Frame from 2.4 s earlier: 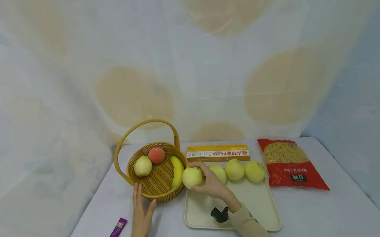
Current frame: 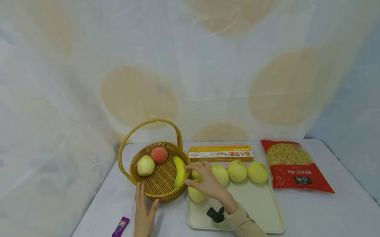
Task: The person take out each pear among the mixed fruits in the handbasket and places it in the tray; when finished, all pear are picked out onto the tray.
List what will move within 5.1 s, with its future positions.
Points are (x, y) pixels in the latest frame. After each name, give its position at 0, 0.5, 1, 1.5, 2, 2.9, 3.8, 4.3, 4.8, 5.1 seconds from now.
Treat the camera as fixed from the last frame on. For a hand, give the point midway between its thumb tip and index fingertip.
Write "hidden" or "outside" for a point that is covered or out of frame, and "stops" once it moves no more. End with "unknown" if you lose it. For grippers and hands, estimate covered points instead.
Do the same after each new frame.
pale yellow pear: (145, 166) (145, 166) (145, 166) (145, 166) (145, 166) (146, 165) (148, 178) (154, 184) (156, 174) (165, 165)
right hand: (185, 175) (177, 174) (170, 171) (155, 165) (150, 160) (149, 156) (146, 173) (149, 182) (150, 171) (161, 159)

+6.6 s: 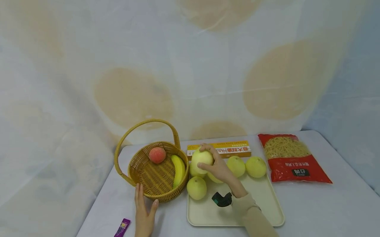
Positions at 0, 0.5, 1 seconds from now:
pale yellow pear: (202, 161) (217, 168) (220, 178)
right hand: (199, 158) (216, 167) (218, 174)

